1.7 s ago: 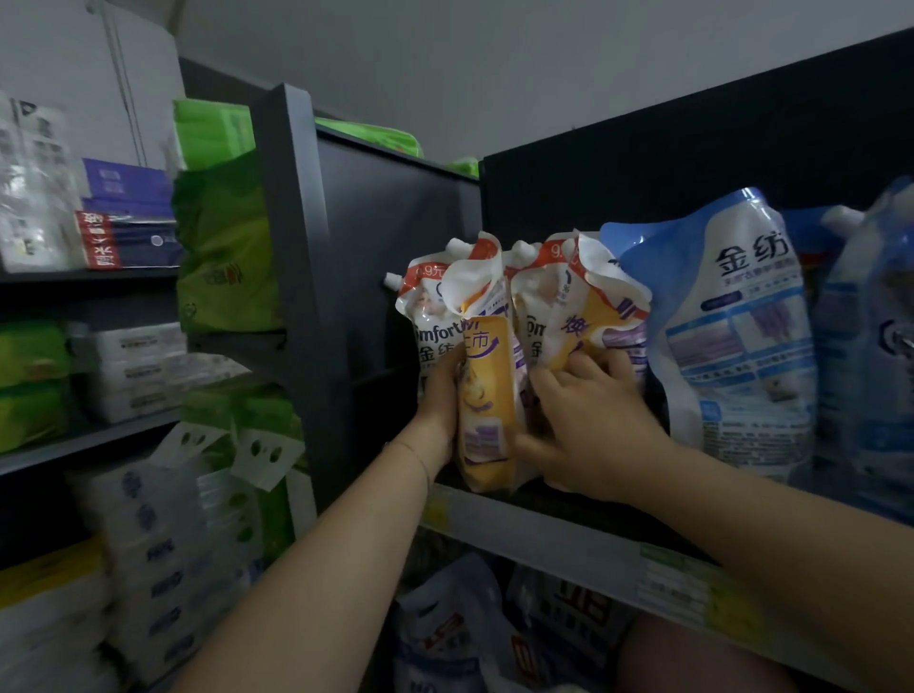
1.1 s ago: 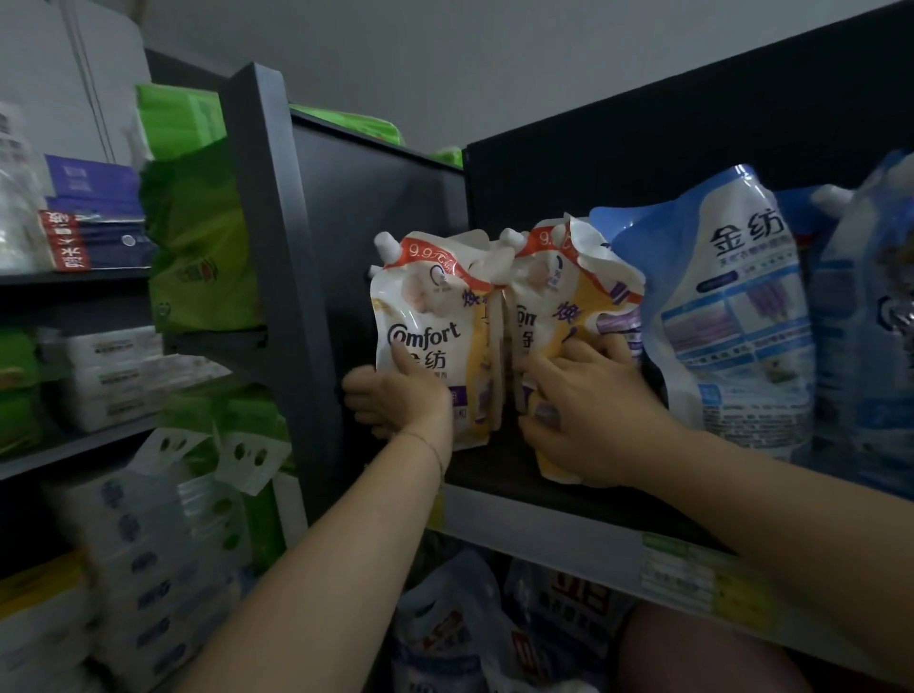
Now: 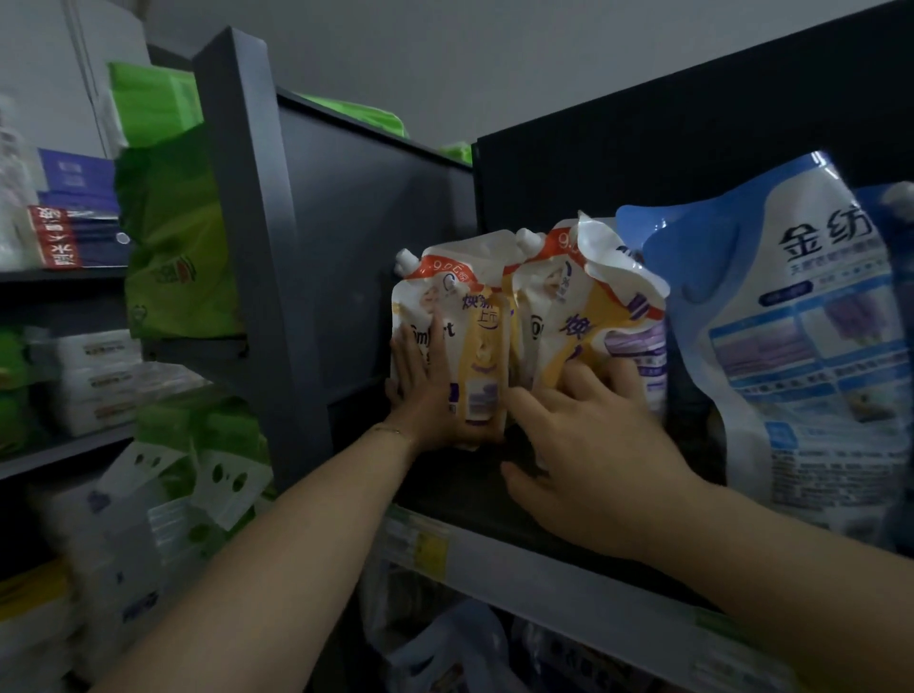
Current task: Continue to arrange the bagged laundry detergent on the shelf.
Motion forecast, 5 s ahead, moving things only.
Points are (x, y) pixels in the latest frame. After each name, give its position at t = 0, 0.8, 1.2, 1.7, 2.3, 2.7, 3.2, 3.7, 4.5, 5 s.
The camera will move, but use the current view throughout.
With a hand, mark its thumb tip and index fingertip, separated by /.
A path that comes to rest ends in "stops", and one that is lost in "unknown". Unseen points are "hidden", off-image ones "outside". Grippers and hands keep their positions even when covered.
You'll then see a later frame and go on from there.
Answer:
white and yellow Comfort pouch: (447, 350) (390, 366) (351, 379) (339, 377) stops
white and yellow Comfort pouch: (588, 350) (589, 364) (586, 369) (591, 364) (577, 373) (575, 372) (507, 362) (438, 361) (419, 364) (417, 368)
left hand: (508, 427)/(437, 313) (484, 434)/(417, 343) (478, 402)/(480, 388) (537, 402)/(546, 404) (479, 392)/(505, 423) (488, 373)/(527, 385) (431, 362)/(448, 374) (403, 376)/(379, 375) (376, 347)/(351, 375) (425, 415)/(360, 388)
right hand: (492, 464)/(505, 414) (533, 457)/(526, 380) (562, 446)/(537, 405) (554, 440)/(548, 427) (536, 417)/(611, 371) (552, 423)/(609, 355) (517, 403)/(544, 344) (446, 389)/(487, 345) (413, 415)/(430, 369) (424, 417)/(467, 367)

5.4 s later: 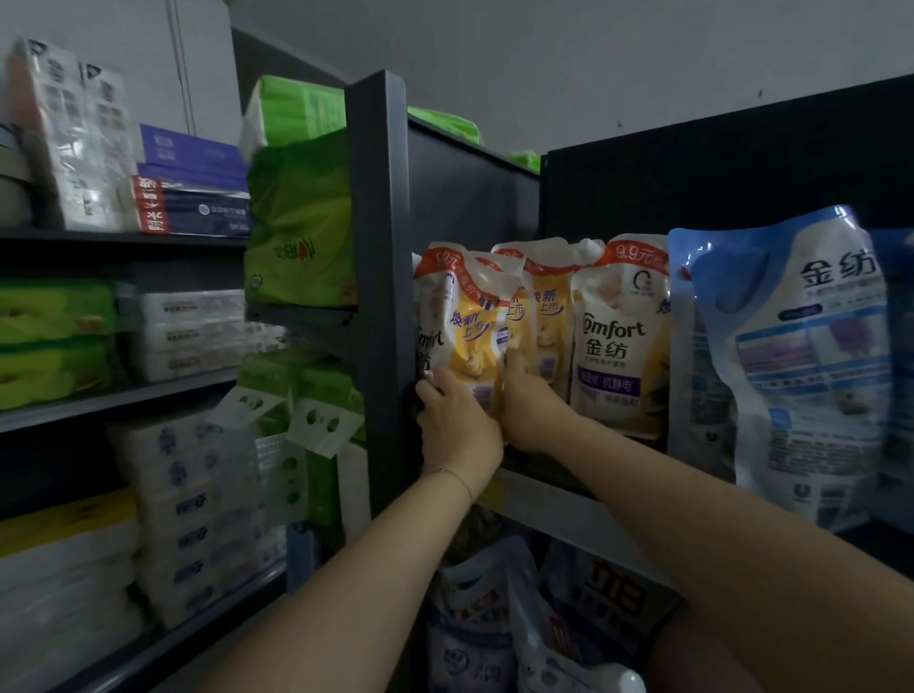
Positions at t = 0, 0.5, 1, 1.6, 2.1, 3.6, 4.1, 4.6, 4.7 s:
blue Comfort pouch: (800, 364) (800, 364) (800, 364) (800, 364) (800, 364) (800, 364) (801, 344) outside (901, 360)
left hand: (481, 406)/(453, 376) (512, 385)/(505, 371) (608, 404)/(577, 354) (642, 377)/(568, 348) (625, 381)/(568, 350) (637, 373)/(621, 370) (669, 393)/(658, 387) (653, 385)/(638, 383) (654, 389)/(641, 386)
right hand: (498, 398)/(509, 353) (531, 389)/(541, 370) (677, 407)/(676, 386) (665, 412)/(678, 391) (616, 404)/(649, 366) (637, 422)/(638, 386) (685, 413)/(703, 426) (726, 409)/(822, 431) (700, 414)/(780, 416)

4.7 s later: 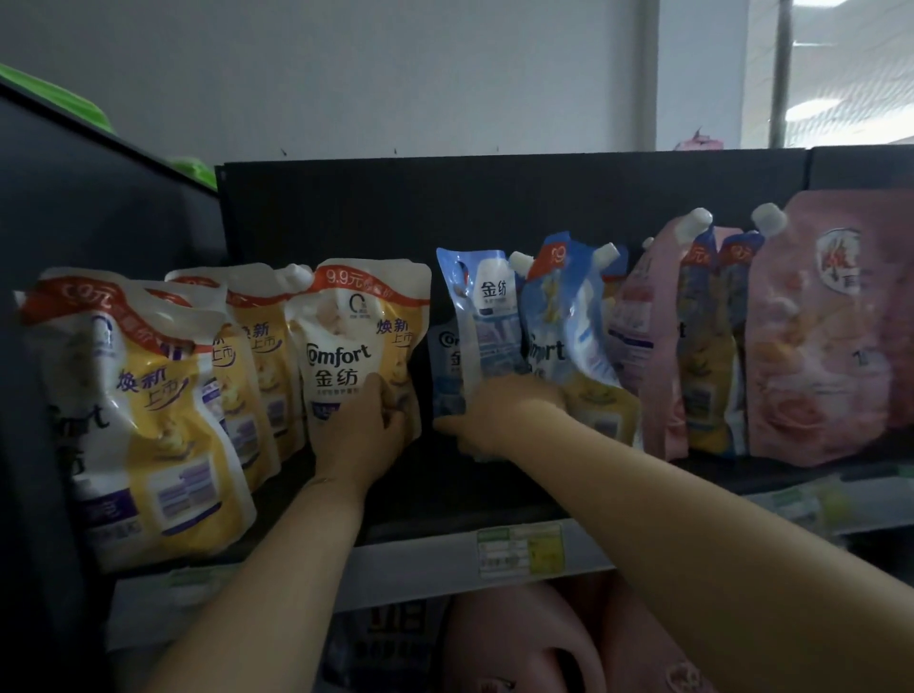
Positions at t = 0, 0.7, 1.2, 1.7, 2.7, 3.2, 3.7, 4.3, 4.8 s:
blue Comfort pouch: (574, 347) (606, 354) (606, 354) (606, 354) (606, 354) (616, 354) (623, 352) (533, 363) (512, 358)
left hand: (395, 406)/(385, 407) (448, 421)/(430, 399) (489, 423)/(422, 364) (512, 402)/(439, 374) (478, 406)/(482, 366) (525, 417)/(533, 397) (551, 405)/(573, 390) (468, 394)/(469, 393) (510, 467)/(494, 332)
right hand: (440, 419)/(488, 403) (481, 423)/(510, 373) (503, 422)/(515, 390) (524, 424)/(533, 410) (471, 430)/(502, 363) (544, 438)/(535, 420) (571, 468)/(571, 450) (545, 465)/(519, 439) (513, 459)/(492, 366)

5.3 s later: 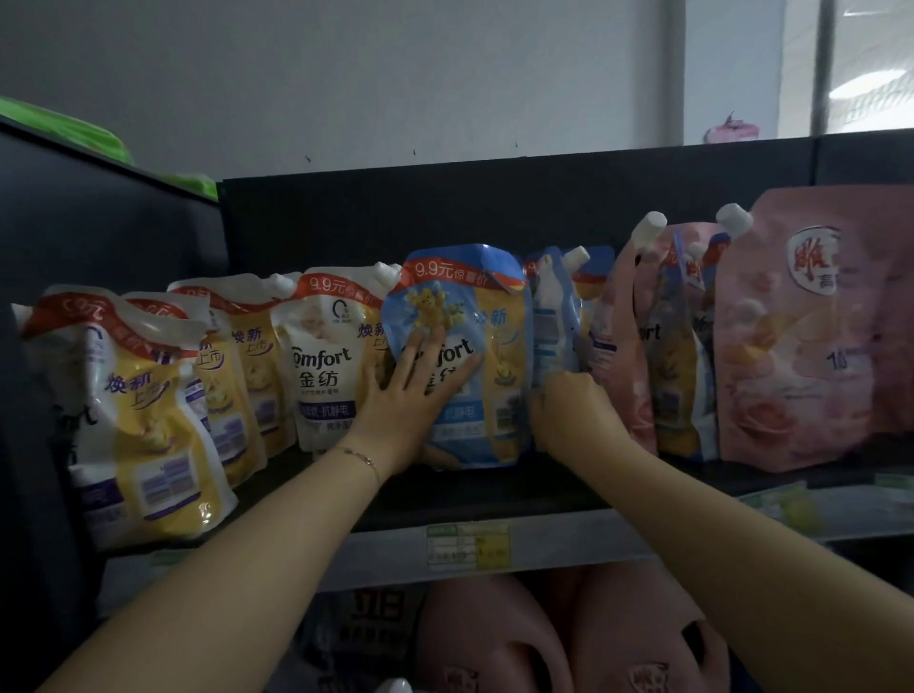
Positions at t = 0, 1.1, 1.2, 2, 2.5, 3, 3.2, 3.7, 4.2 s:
blue Comfort pouch: (457, 357) (469, 357) (467, 357) (549, 273) stops
blue Comfort pouch: (554, 343) (587, 350) (590, 352) (492, 377) (486, 389) (570, 381) (553, 372) (540, 380) (540, 380)
blue Comfort pouch: (681, 350) (681, 350) (681, 350) (681, 350) (681, 350) (681, 350) (681, 350) (676, 323) (666, 331)
pink detergent pouch: (624, 340) (624, 340) (624, 340) (624, 340) (624, 340) (624, 340) (643, 333) (617, 340) (594, 343)
left hand: (463, 460)/(470, 346) (505, 457)/(500, 357) (508, 456)/(498, 355) (395, 345)/(406, 383) (419, 358)/(375, 361) (559, 393)/(558, 389) (595, 369)/(567, 362) (707, 388)/(595, 353) (638, 381)/(585, 372)
right hand: (542, 390)/(547, 407) (568, 398)/(562, 402) (573, 397)/(566, 403) (419, 447)/(429, 461) (395, 455)/(422, 465) (579, 427)/(605, 442) (632, 405)/(668, 423) (677, 391)/(672, 396) (672, 394)/(663, 387)

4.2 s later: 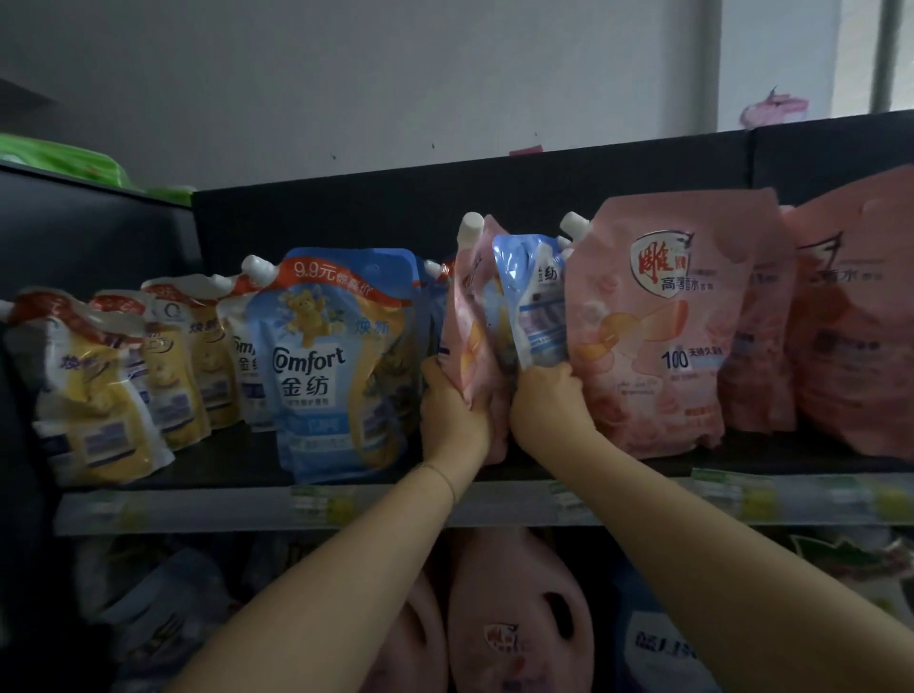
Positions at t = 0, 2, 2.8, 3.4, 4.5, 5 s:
pink detergent pouch: (474, 339) (463, 328) (494, 301) (432, 310) (464, 328) (581, 316)
pink detergent pouch: (664, 324) (664, 324) (663, 326) (586, 330) (586, 332) (749, 316)
left hand: (487, 373)/(451, 364) (403, 343)/(420, 364) (454, 309)/(465, 341) (397, 325)/(416, 368) (415, 336)/(430, 371) (539, 325)/(553, 355)
right hand: (530, 386)/(535, 381) (490, 384)/(496, 389) (611, 378)/(637, 299) (534, 426)/(620, 315) (568, 405)/(597, 382) (720, 403)/(824, 375)

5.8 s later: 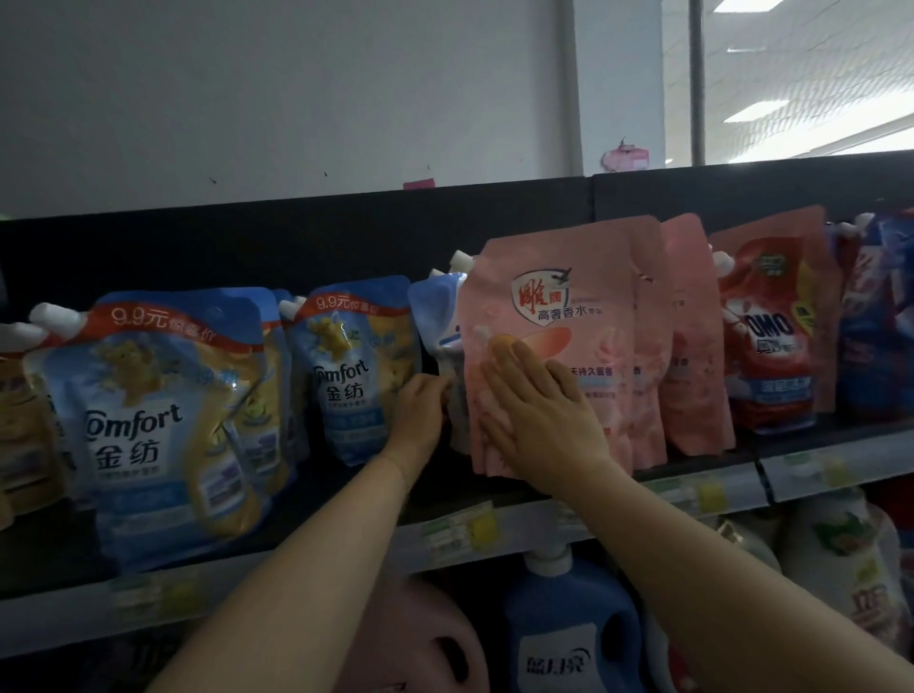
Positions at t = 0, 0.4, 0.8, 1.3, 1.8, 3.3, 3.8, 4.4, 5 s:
blue Comfort pouch: (443, 350) (453, 351) (439, 370) (349, 389) (374, 379) (363, 383) stops
pink detergent pouch: (550, 354) (562, 354) (562, 350) (566, 346) (564, 349) (487, 366) (490, 365) (498, 358) (500, 353)
pink detergent pouch: (650, 343) (650, 343) (650, 343) (650, 343) (650, 343) (562, 323) (552, 309) hidden hidden
left hand: (447, 378)/(454, 389) (484, 396)/(471, 401) (459, 419)/(437, 394) (373, 445)/(319, 387) (456, 437)/(399, 356) (490, 412)/(469, 383) (490, 456)/(463, 382) (535, 436)/(448, 369) (499, 452)/(496, 355)
right hand: (492, 414)/(497, 364) (498, 405)/(507, 361) (496, 407)/(505, 364) (495, 406)/(502, 360) (491, 414)/(496, 360) (550, 420)/(537, 362) (541, 382)/(535, 393) (550, 370)/(552, 344) (525, 450)/(500, 373)

